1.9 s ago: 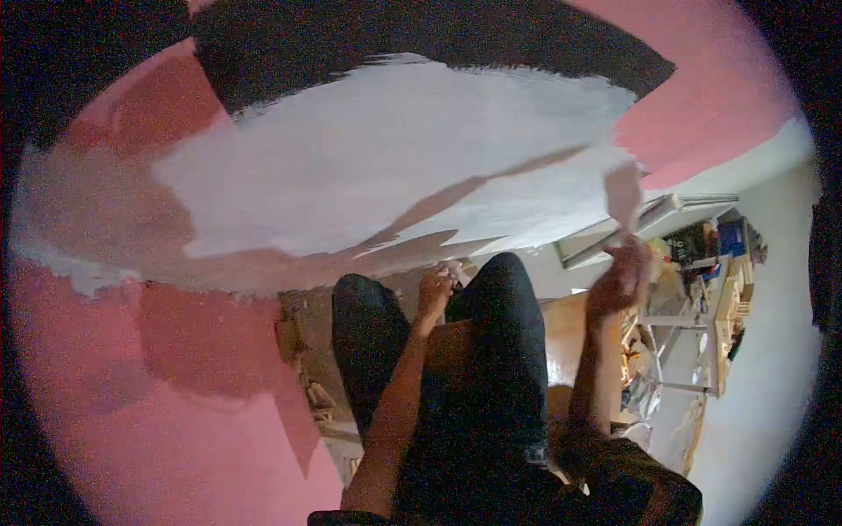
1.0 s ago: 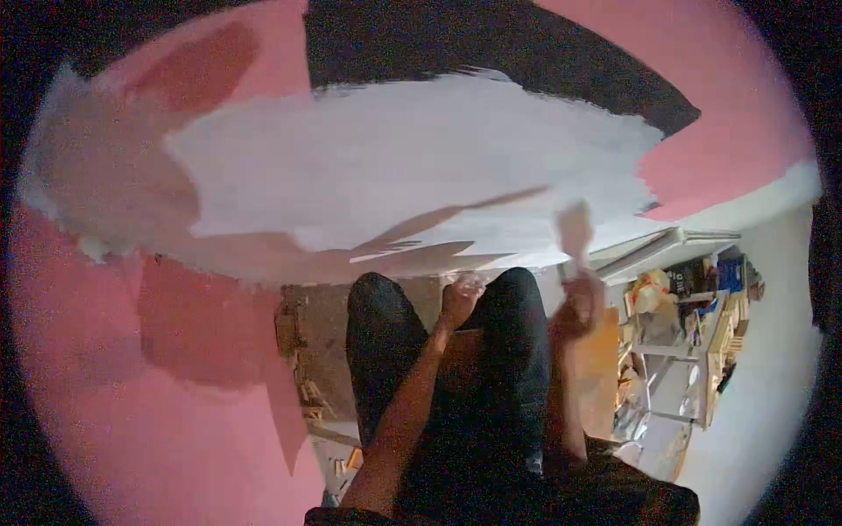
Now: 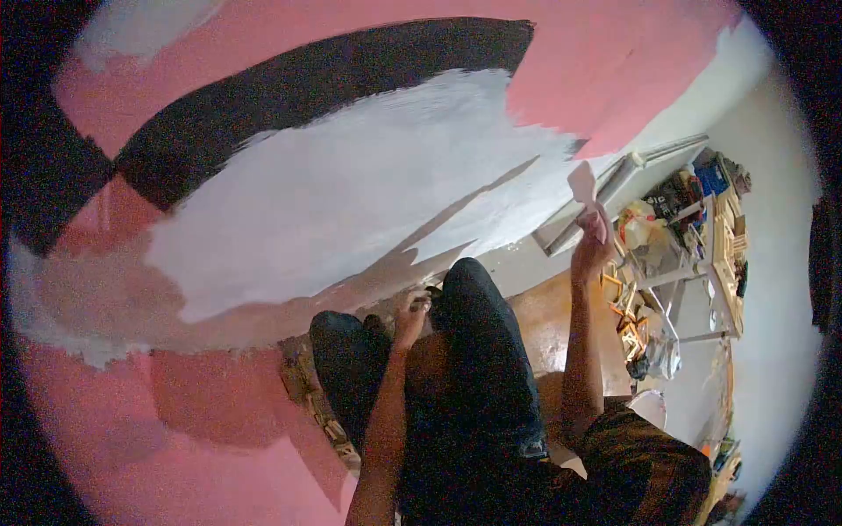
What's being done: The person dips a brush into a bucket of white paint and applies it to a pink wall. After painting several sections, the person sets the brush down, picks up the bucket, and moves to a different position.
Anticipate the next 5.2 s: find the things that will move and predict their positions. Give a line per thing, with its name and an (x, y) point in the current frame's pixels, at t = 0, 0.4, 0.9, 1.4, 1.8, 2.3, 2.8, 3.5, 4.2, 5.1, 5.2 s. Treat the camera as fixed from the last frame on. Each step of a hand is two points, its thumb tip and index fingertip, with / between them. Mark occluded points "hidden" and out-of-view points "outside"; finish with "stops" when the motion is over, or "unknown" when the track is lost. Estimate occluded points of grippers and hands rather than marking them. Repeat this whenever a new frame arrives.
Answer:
paint-covered flat brush: (587, 197) (422, 244) (599, 210) (379, 243) (580, 201) (366, 253) (526, 209) (552, 197) (434, 192) (460, 166) (550, 152)
right hand: (590, 215)/(589, 204) (467, 262)/(459, 253) (603, 232)/(599, 221) (434, 270)/(427, 250) (589, 224)/(583, 213) (417, 271)/(408, 259) (542, 241)/(535, 231) (572, 222)/(562, 213) (481, 212)/(471, 208) (510, 179)/(501, 177) (585, 173)/(575, 167)

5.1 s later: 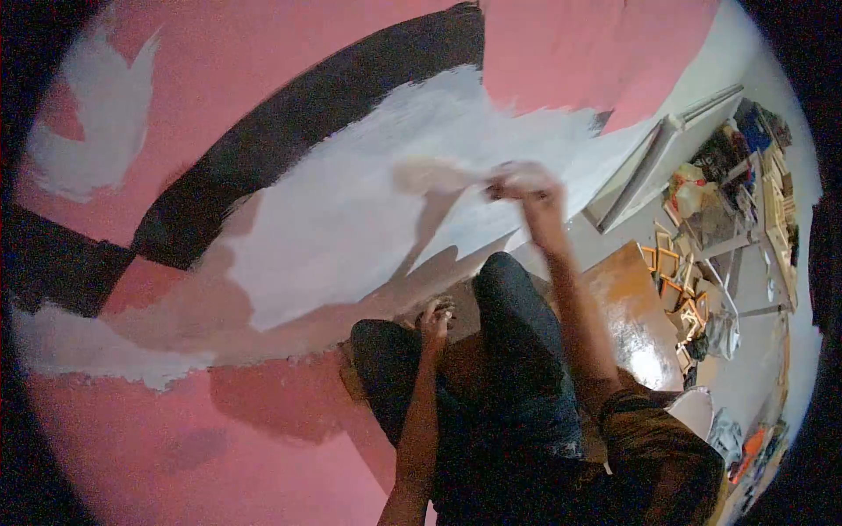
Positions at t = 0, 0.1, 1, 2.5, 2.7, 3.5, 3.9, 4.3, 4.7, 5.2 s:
paint-covered flat brush: (454, 176) (559, 139) (592, 141) (679, 463) (674, 453) (688, 372) (688, 365) (688, 362) (691, 361) (685, 356)
white paint bucket: (692, 413) (692, 413) (692, 413) (670, 429) (670, 429) (654, 352) (657, 346) (659, 344) (658, 340) (664, 343)
left hand: (446, 308)/(447, 299) (451, 305)/(452, 297) (455, 317)/(456, 307) (652, 415)/(649, 390) (655, 417)/(653, 399) (523, 385)/(518, 366) (394, 414)/(374, 417) (394, 410)/(381, 411) (428, 426)/(417, 418) (640, 348)/(615, 329)
right hand: (511, 182)/(503, 180) (602, 158)/(591, 152) (625, 169)/(613, 159) (698, 463)/(691, 465) (694, 459)/(686, 456) (711, 354)/(706, 351) (715, 342)/(713, 335) (710, 341)/(710, 335) (714, 335)/(708, 333) (706, 336)/(704, 329)

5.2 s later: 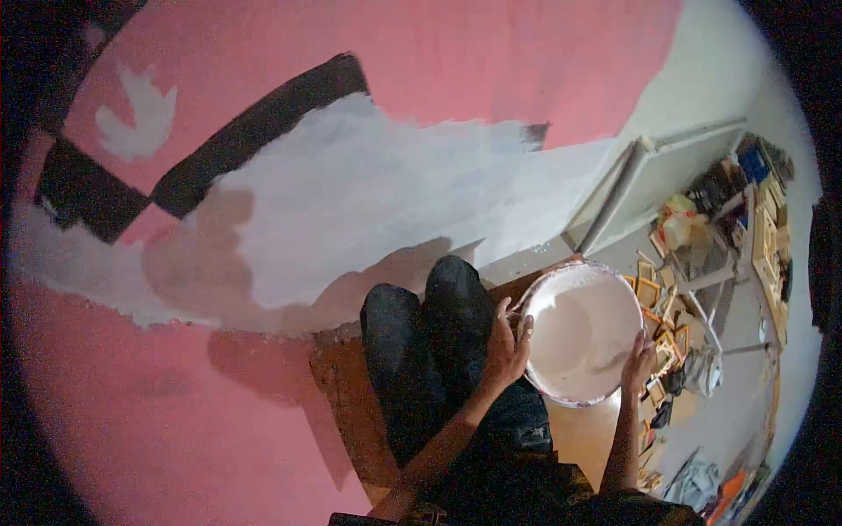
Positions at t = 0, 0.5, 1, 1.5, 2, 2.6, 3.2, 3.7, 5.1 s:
paint-covered flat brush: (617, 359) (653, 305) (355, 348) (331, 396) (339, 395) (352, 390) (345, 394) (349, 394) (336, 397)
white paint bucket: (580, 333) (561, 311) (294, 380) (312, 414) (313, 413) (323, 410) (322, 410) (322, 410) (336, 400)
left hand: (529, 319)/(508, 301) (479, 333)/(469, 316) (227, 439)/(230, 422) (261, 453)/(263, 448) (351, 468)/(340, 474) (364, 461)/(354, 463) (365, 465)/(358, 468) (327, 443)/(326, 437) (277, 364)/(281, 361)
right hand: (641, 338)/(642, 334) (675, 288)/(673, 270) (366, 320)/(366, 305) (324, 373)/(338, 376) (329, 377)/(339, 367) (347, 371)/(351, 355) (352, 399)/(342, 385) (354, 401)/(353, 389) (360, 403)/(364, 397)

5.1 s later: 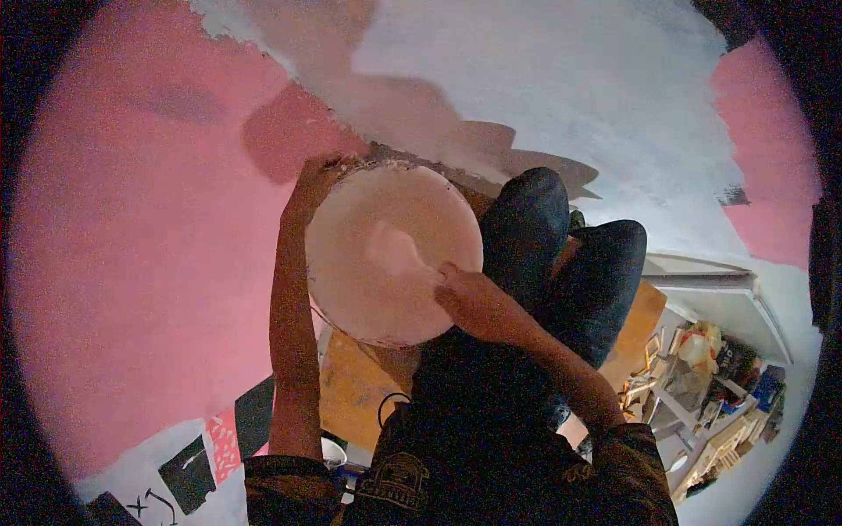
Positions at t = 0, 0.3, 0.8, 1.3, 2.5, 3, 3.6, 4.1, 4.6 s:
paint-covered flat brush: (410, 259) (347, 264) (353, 267) (443, 257) (452, 285) (475, 275) (710, 202) (748, 172) (723, 144)
left hand: (348, 164)/(353, 162) (349, 167)/(354, 160) (377, 175)/(379, 164) (377, 180)/(377, 167) (382, 143)/(384, 151) (417, 122)/(415, 120) unknown
right hand: (438, 290)/(443, 281) (366, 279)/(377, 272) (363, 289)/(371, 274) (481, 297)/(485, 286) (480, 327)/(479, 302) (506, 314)/(501, 295) (722, 254)/(709, 249) (755, 221)/(747, 209) (720, 171)/(725, 164)

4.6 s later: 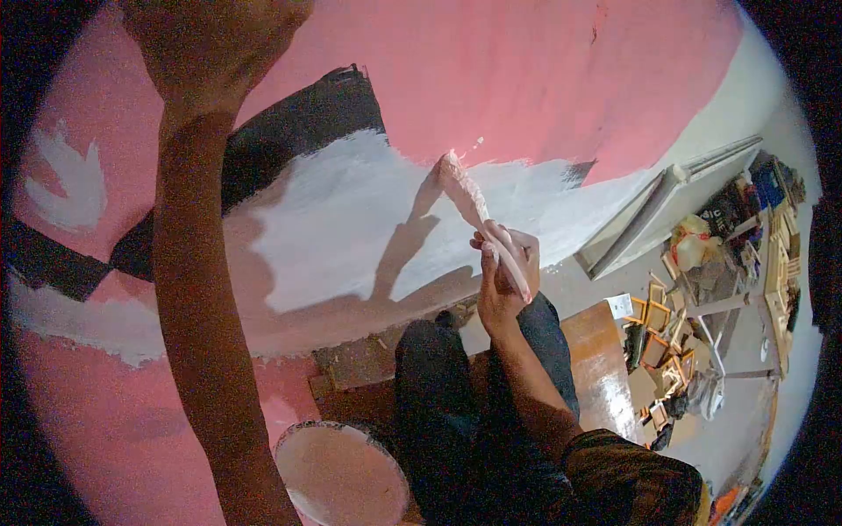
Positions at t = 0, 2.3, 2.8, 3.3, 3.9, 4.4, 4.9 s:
paint-covered flat brush: (476, 210) hidden hidden hidden (457, 231) (408, 244) (429, 252)

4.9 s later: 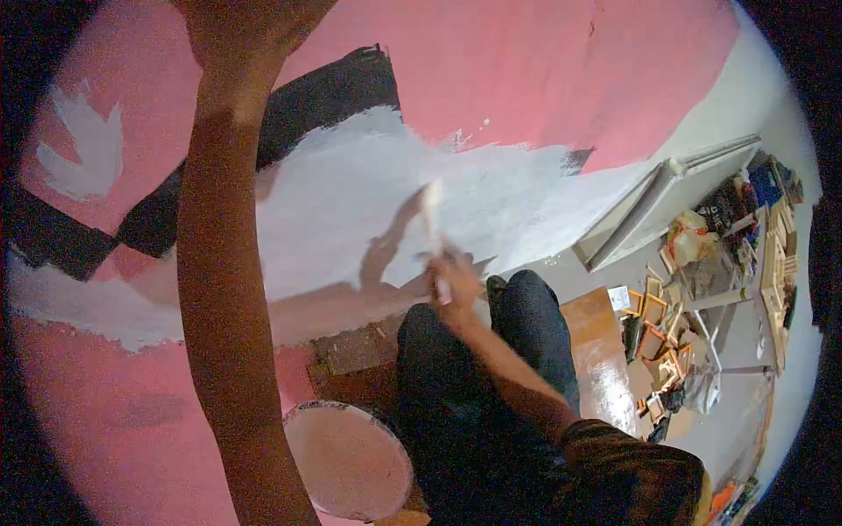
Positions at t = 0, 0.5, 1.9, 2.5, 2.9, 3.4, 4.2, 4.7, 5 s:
paint-covered flat brush: (434, 230) (511, 208) (439, 221) (535, 214) (406, 242) (431, 214) (242, 275) (439, 216) (245, 312)
left hand: outside outside outside (492, 382)/(485, 369) (492, 337)/(498, 329) (479, 329)/(486, 324) (474, 333)/(481, 332) (491, 332)/(495, 326) (478, 333)/(486, 332)
right hand: (439, 262)/(437, 246) (512, 239)/(509, 227) (434, 259)/(438, 243) (535, 241)/(530, 237) (407, 273)/(406, 266) (445, 258)/(450, 245) (273, 303)/(265, 294) (463, 259)/(455, 254) (284, 327)/(272, 322)

